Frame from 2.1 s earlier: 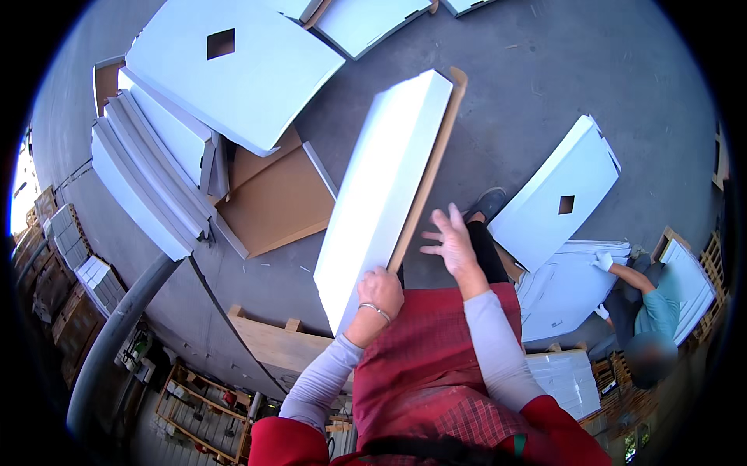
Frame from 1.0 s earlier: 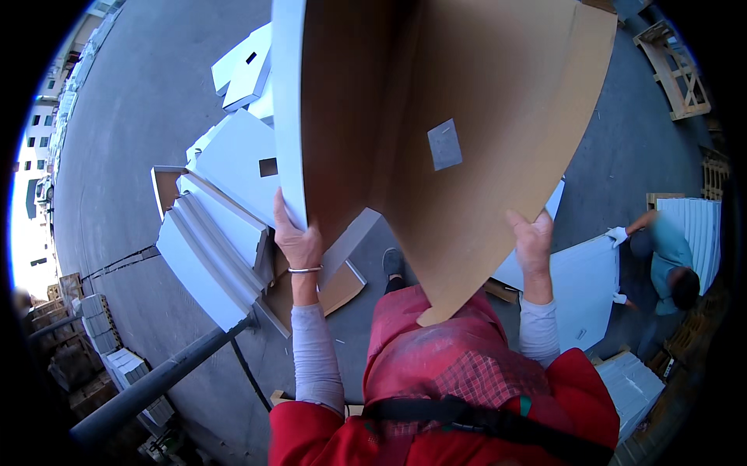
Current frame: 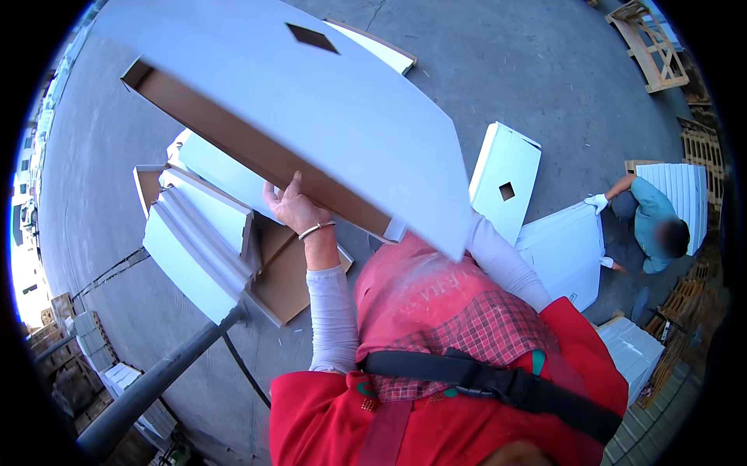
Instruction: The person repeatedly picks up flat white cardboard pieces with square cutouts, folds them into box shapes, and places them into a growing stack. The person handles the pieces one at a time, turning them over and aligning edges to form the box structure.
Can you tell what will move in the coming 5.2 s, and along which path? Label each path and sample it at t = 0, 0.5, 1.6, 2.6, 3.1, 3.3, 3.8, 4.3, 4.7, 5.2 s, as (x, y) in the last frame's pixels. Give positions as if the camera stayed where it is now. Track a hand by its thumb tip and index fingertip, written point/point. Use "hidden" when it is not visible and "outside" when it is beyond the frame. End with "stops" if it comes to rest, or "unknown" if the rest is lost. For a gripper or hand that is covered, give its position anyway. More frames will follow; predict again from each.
white cardboard box with square cutout: (309, 122) (305, 183) (292, 190) (351, 188) (351, 188) (351, 188) (349, 190) (342, 191) (365, 179) (379, 142)
left hand: (293, 173)/(272, 171) (331, 224)/(324, 222) (367, 80)/(355, 96) (337, 244)/(339, 250) (309, 222)/(302, 236) (303, 222)/(300, 238) (316, 216)/(319, 226) (326, 215)/(326, 214) (357, 163)/(355, 163) (458, 121)/(459, 124)
right hand: (415, 158)/(412, 163) (402, 163)/(406, 167) (406, 148)/(397, 119) (440, 225)/(441, 224) (443, 240)/(443, 239) (440, 243)/(440, 242) (424, 239)/(424, 239) (417, 240)/(416, 238) (392, 206)/(387, 183) (361, 184)/(368, 140)

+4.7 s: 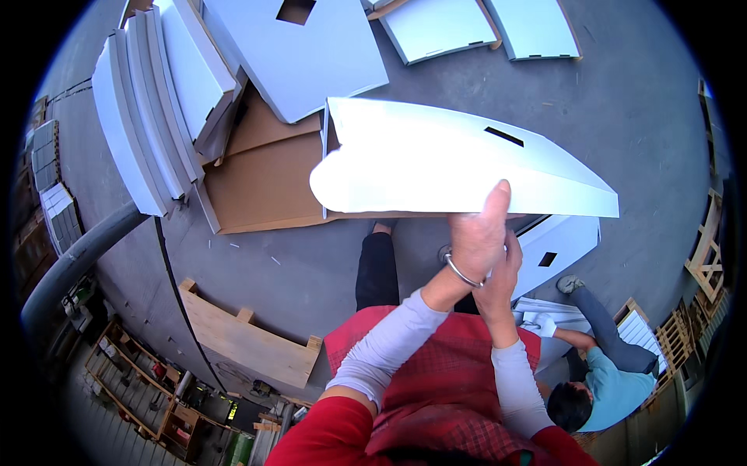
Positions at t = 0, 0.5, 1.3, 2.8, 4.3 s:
white cardboard box with square cutout: (449, 163) (572, 198) (691, 286) (395, 264) (442, 181)
left hand: (505, 191)/(495, 176) (677, 409)/(674, 398) unknown
right hand: (470, 262)/(496, 231) (543, 400)/(647, 325) unknown

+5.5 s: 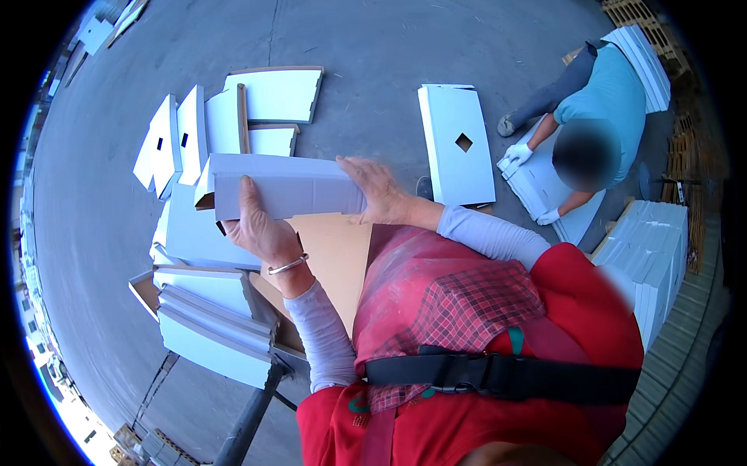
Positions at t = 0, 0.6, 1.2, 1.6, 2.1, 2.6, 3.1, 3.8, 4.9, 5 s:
white cardboard box with square cutout: (309, 221) (346, 201) (413, 140) (485, 136) (468, 124) stops
white cardboard box with square cutout: (284, 326) (284, 326) (284, 326) (284, 326) (307, 261) (304, 276) (287, 266) (249, 216) (228, 149) (210, 163)
left hand: (243, 180)/(232, 176) (283, 121)/(295, 121) (405, 215)/(402, 215) (357, 269)/(357, 274) (346, 270)/(345, 276) (344, 276)/(344, 282) (389, 278)/(387, 283) (386, 232)/(382, 242) (342, 158)/(315, 139) (320, 114)/(296, 103)
right hand: (352, 213)/(341, 160) (407, 174)/(396, 169) (491, 130)/(486, 126) (512, 192)/(510, 196) (486, 190)/(487, 193) (416, 180)/(416, 178) (362, 243)/(377, 230) (399, 195)/(397, 189) (360, 158)/(352, 128) (351, 162)/(342, 131)

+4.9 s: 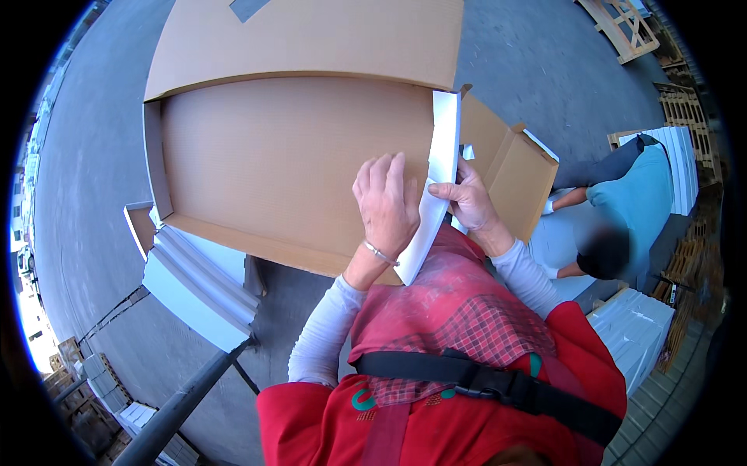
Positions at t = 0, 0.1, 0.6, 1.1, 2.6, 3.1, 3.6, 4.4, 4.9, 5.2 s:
white cardboard box with square cutout: (303, 128) (280, 136) (278, 147) (275, 148) (312, 156) (368, 155) (356, 160) (353, 144) (381, 105) (404, 116)
left hand: (414, 182)/(398, 155) (417, 136)/(393, 114) (441, 95)/(422, 90) (417, 105)/(404, 100) (316, 97)/(306, 110) (344, 168)/(358, 177) (407, 256)/(406, 215) (336, 70)/(328, 69) (231, 34)/(239, 34) (359, 77)/(361, 54)
right hand: (431, 189)/(430, 155) (423, 190)/(420, 155) (417, 195)/(411, 149) (413, 199)/(402, 149) (373, 198)/(368, 141) (453, 154)/(439, 115) (493, 126)/(477, 96) (424, 224)/(431, 170) (474, 164)/(502, 130) (478, 156)/(506, 120)

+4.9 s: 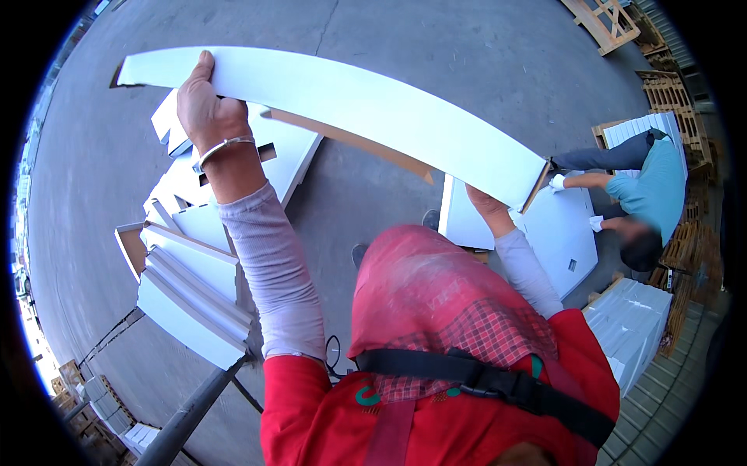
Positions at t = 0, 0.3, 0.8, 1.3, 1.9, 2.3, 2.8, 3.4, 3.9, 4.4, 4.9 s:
white cardboard box with square cutout: (350, 116) (368, 126) (360, 235) (362, 224) (370, 235) (379, 207) (444, 157) (465, 165) (500, 224) (516, 231) (508, 219)
white cardboard box with square cutout: (280, 157) (280, 157) (280, 157) (280, 157) (280, 157) (280, 157) (280, 157) (280, 157) (280, 157) (270, 192) (274, 177)
left hand: (198, 56)/(206, 54) (320, 91)/(324, 66) (443, 140)/(423, 114) (437, 171)/(417, 149) (446, 209)/(428, 183) (456, 175)/(437, 159) (447, 158)/(432, 142) (509, 132)/(507, 138) (331, 235)/(331, 242) (279, 230)/(261, 233) (277, 230)/(272, 234)
right hand: (454, 169)/(480, 132) (455, 161)/(482, 121) (463, 208)/(449, 168) (452, 221)/(437, 170) (466, 224)/(439, 186) (468, 216)/(439, 175) (477, 178)/(484, 135) (569, 183)/(571, 177) (570, 274)/(567, 274) (552, 305)/(555, 305) (540, 299)/(545, 298)

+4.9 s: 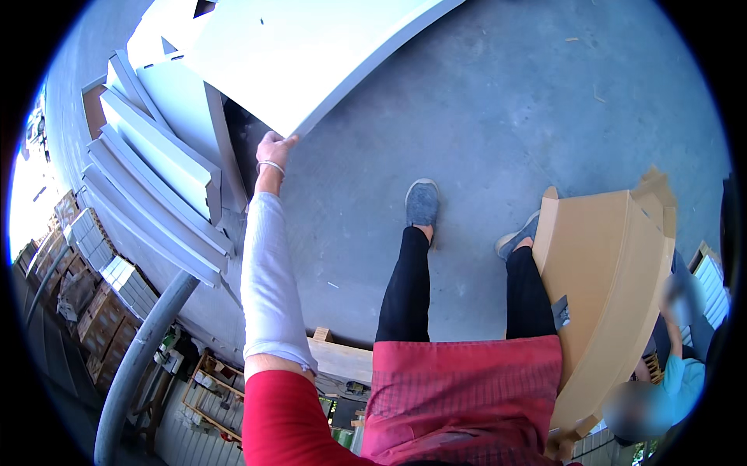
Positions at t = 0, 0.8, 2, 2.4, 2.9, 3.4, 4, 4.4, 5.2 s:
white cardboard box with square cutout: (607, 291) (603, 308) (601, 446) stops
white cardboard box with square cutout: (303, 52) hidden outside (515, 444) hidden hidden hidden hidden hidden
left hand: (297, 138)/(284, 141) outside unknown
right hand: (559, 429)/(563, 423) (569, 423)/(572, 423) (571, 355)/(576, 332) (585, 412)/(600, 376) outside unknown

